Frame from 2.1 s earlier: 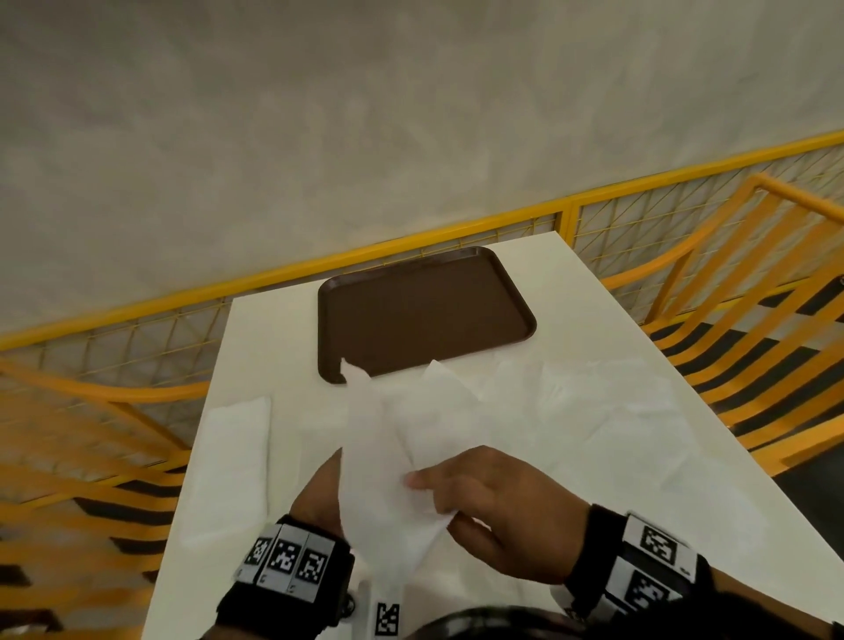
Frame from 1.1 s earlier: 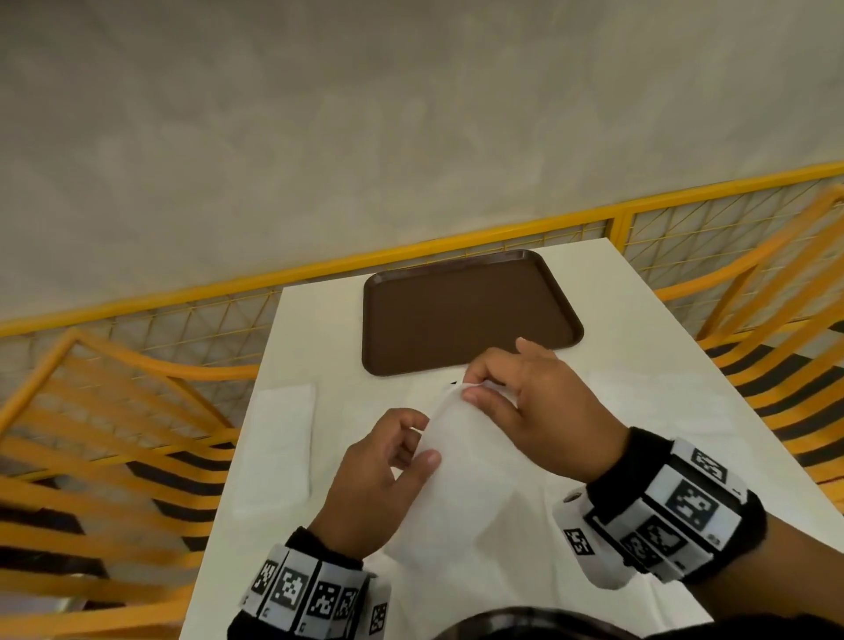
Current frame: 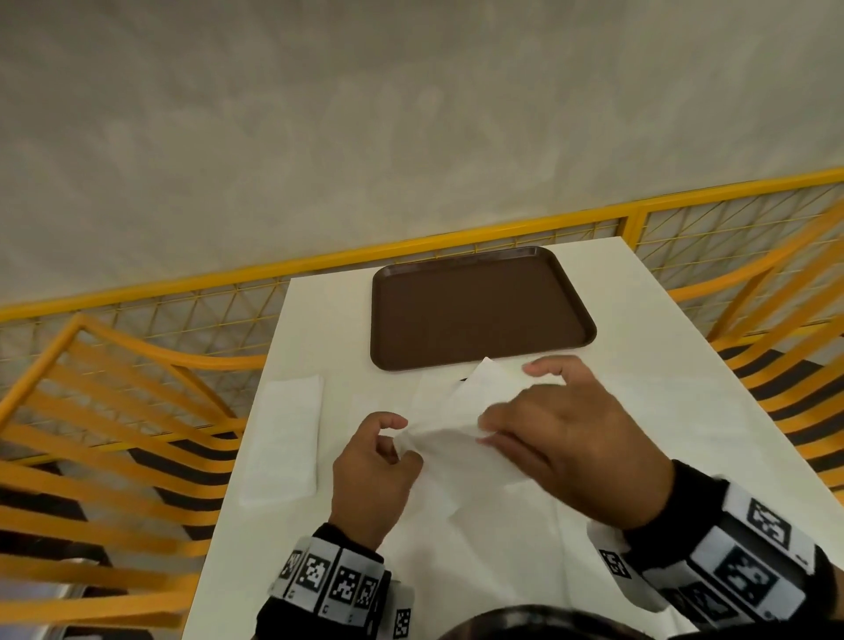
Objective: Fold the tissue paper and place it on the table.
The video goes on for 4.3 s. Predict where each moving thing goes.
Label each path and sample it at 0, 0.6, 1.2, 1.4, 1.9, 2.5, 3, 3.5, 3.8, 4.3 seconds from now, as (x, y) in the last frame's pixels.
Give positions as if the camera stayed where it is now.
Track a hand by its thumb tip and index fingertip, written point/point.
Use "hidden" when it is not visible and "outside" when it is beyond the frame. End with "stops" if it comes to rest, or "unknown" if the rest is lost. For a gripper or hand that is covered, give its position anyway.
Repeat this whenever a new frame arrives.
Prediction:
white tissue paper: (455, 455) (441, 505) (442, 476) (342, 462) (283, 430) (283, 437) stops
white tissue paper: hidden hidden hidden hidden hidden hidden (617, 539) (630, 527) (571, 489) (557, 457)
left hand: (414, 448)/(409, 428) (371, 458)/(375, 476) (408, 476)/(402, 479) (300, 433)/(308, 460) (256, 454)/(251, 454) (272, 445)/(246, 460) (436, 502)/(424, 495) (460, 522)/(450, 514) (473, 519)/(465, 506) (523, 434)/(516, 385)
right hand: (487, 423)/(487, 420) (502, 456)/(514, 464) (489, 447)/(494, 454) (521, 449)/(519, 450) (613, 465)/(602, 487) (658, 490)/(662, 457) (671, 508)/(688, 503) (671, 453)/(690, 462) (643, 397)/(647, 403) (586, 396)/(573, 396)

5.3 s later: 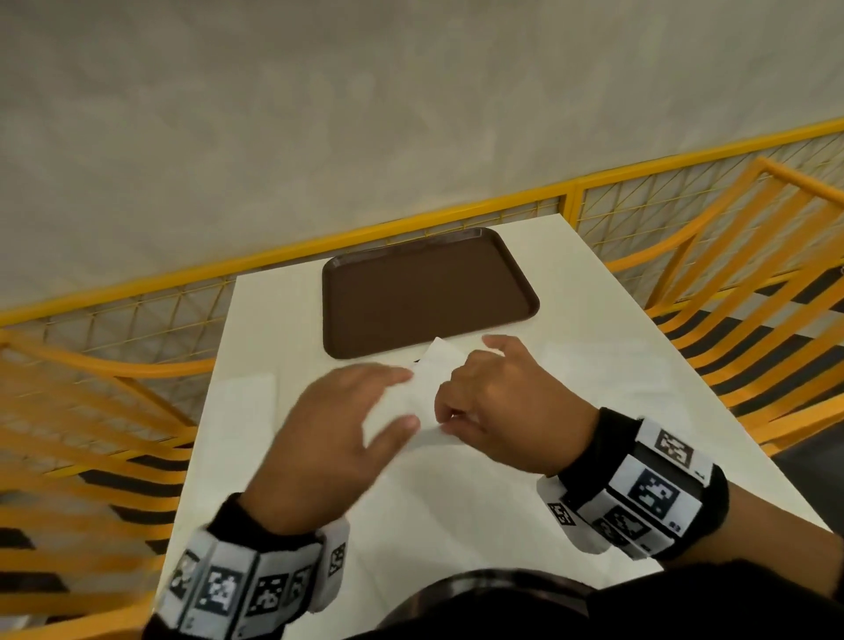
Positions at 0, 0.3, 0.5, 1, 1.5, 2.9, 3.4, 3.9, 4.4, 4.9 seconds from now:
white tissue paper: (425, 429) (386, 449) (403, 408) (418, 416) (419, 421) (363, 407) (229, 422) (243, 427) stops
left hand: (414, 418)/(416, 382) (399, 428)/(395, 440) (380, 416)/(376, 429) (387, 417)/(405, 407) (372, 385)/(402, 371) (343, 426)/(353, 384) (207, 451)/(215, 412) (230, 451)/(221, 420) (411, 500)/(407, 478) (427, 565)/(426, 499)
right hand: (447, 424)/(453, 425) (418, 430)/(412, 388) (456, 373)/(480, 329) (468, 349)/(473, 330) (477, 331)/(474, 322) (441, 343)/(449, 331) (475, 389)/(469, 389) (539, 410)/(544, 388) (567, 441)/(583, 424) (637, 441)/(670, 418)

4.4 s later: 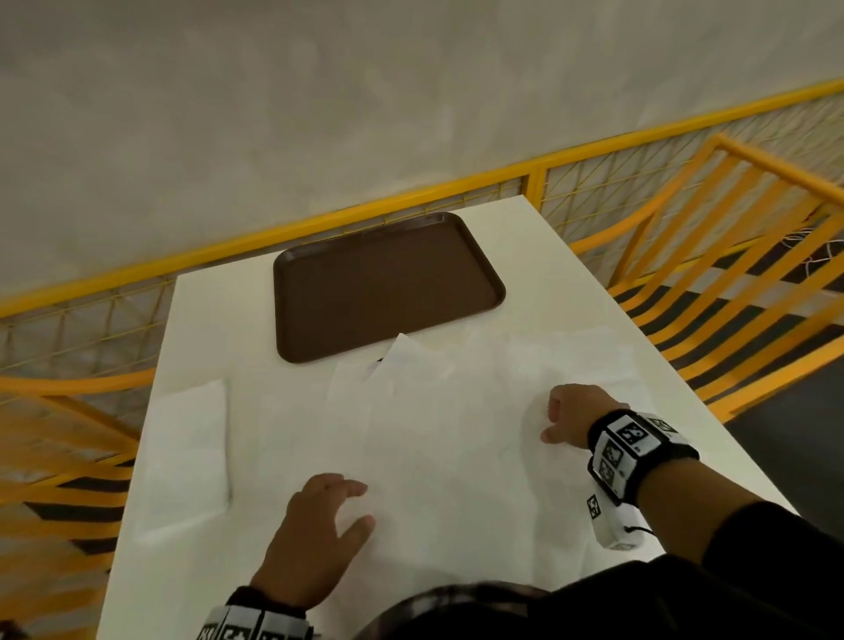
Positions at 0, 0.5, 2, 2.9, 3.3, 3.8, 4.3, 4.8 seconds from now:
white tissue paper: (580, 429) (580, 429) (479, 369) (451, 438) (415, 487) (187, 449) (170, 450) (167, 480)
left hand: (376, 520)/(371, 494) (396, 592)/(394, 513) (431, 443)/(423, 395) (314, 406)/(318, 399) (416, 478)/(411, 445) (155, 453)/(162, 462) (144, 448)/(143, 446) (292, 477)/(268, 463)
right hand: (538, 436)/(554, 417) (608, 431)/(638, 404) (550, 261)/(564, 263) (524, 368)/(533, 372) (452, 440)/(415, 444) (468, 441)/(442, 428) (507, 423)/(488, 412) (573, 457)/(607, 413)

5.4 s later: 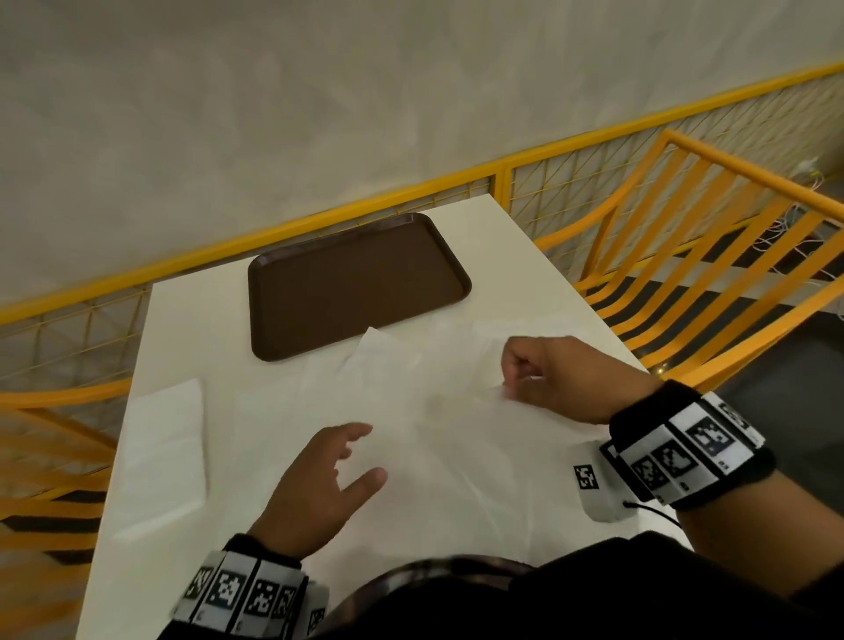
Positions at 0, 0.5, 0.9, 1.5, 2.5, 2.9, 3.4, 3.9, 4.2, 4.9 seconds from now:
white tissue paper: (494, 449) (449, 374) (398, 298) (346, 336) (352, 407) (205, 428) (149, 444) (144, 448) stops
white tissue paper: hidden hidden hidden hidden hidden hidden hidden hidden (524, 454) (456, 429)
left hand: (386, 472)/(376, 427) (389, 437)/(363, 353) (391, 423)/(390, 381) (285, 337)/(283, 310) (357, 406)/(353, 380) (170, 413)/(178, 422) (121, 454)/(129, 449) (224, 437)/(182, 428) (369, 476)/(358, 443) (420, 536)/(393, 437)
right hand: (503, 391)/(514, 389) (435, 290)/(431, 285) (430, 208)/(437, 196) (435, 322)/(431, 278) (389, 364)/(379, 370) (399, 387)/(382, 384) (426, 397)/(412, 395) (498, 482)/(484, 414) (503, 451)/(502, 433) (483, 365)/(497, 367)

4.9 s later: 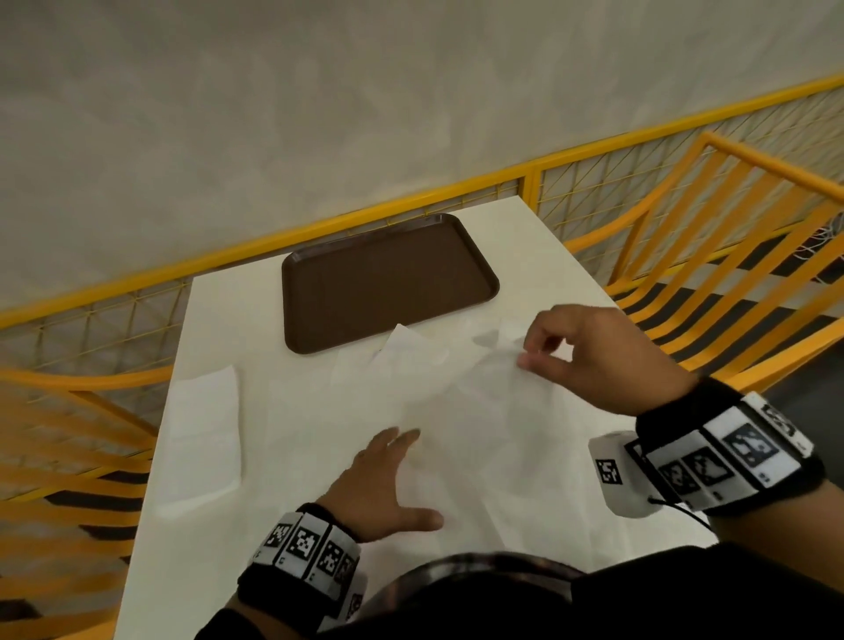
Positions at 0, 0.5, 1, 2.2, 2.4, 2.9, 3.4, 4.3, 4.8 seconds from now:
white tissue paper: (488, 422) (410, 371) (348, 350) (375, 412) (318, 421) (181, 418) (200, 419) stops
left hand: (448, 526)/(421, 430) (392, 358)/(381, 325) (295, 321)/(296, 299) (371, 426)/(367, 410) (304, 411)/(303, 430) (156, 436)/(158, 444) (185, 440)/(152, 446) (400, 521)/(398, 477) (398, 511)/(395, 472)
right hand: (516, 360)/(531, 362) (470, 315)/(484, 295) (435, 331)/(414, 316) (400, 386)/(382, 387) (396, 383)/(375, 374) (426, 392)/(410, 390) (443, 396)/(429, 387) (538, 394)/(579, 355) (567, 375)/(604, 363)

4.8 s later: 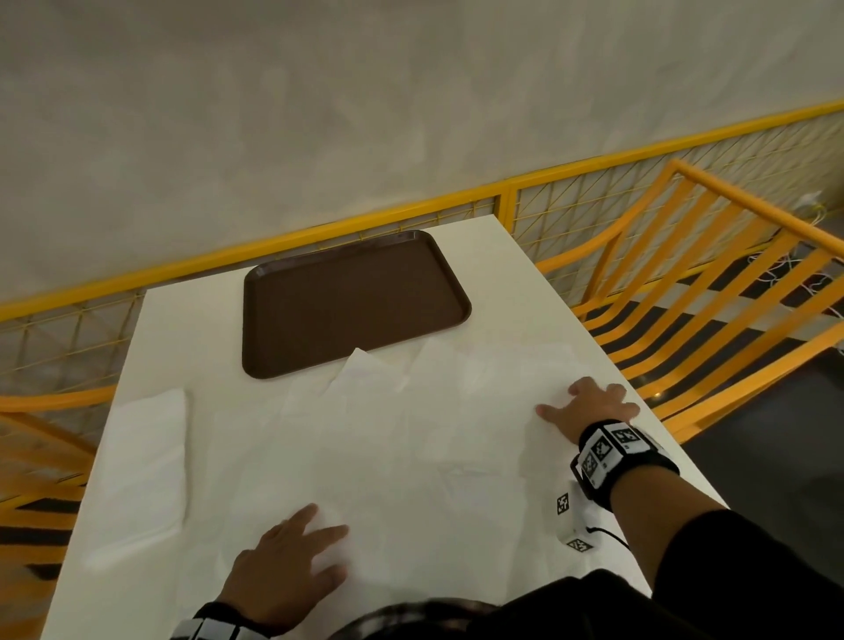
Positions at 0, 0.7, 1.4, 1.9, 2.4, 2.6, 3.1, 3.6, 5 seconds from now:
white tissue paper: (534, 389) (533, 386) (431, 383) (417, 438) (393, 417) (365, 419) (364, 418) (362, 401) (217, 449)
left hand: (353, 562)/(354, 515) (357, 566)/(354, 513) (360, 393)/(361, 389) (330, 411)/(329, 410) (326, 400)/(317, 399) (287, 371)/(291, 364) (283, 436)/(284, 382) (254, 412)/(269, 391) (173, 433)/(176, 441)
right hand: (538, 407)/(575, 394) (596, 382)/(591, 363) (498, 328)/(488, 309) (474, 429)/(475, 403) (450, 398)/(462, 352) (443, 397)/(442, 373) (435, 387)/(436, 320) (462, 376)/(452, 331) (371, 429)/(363, 426)

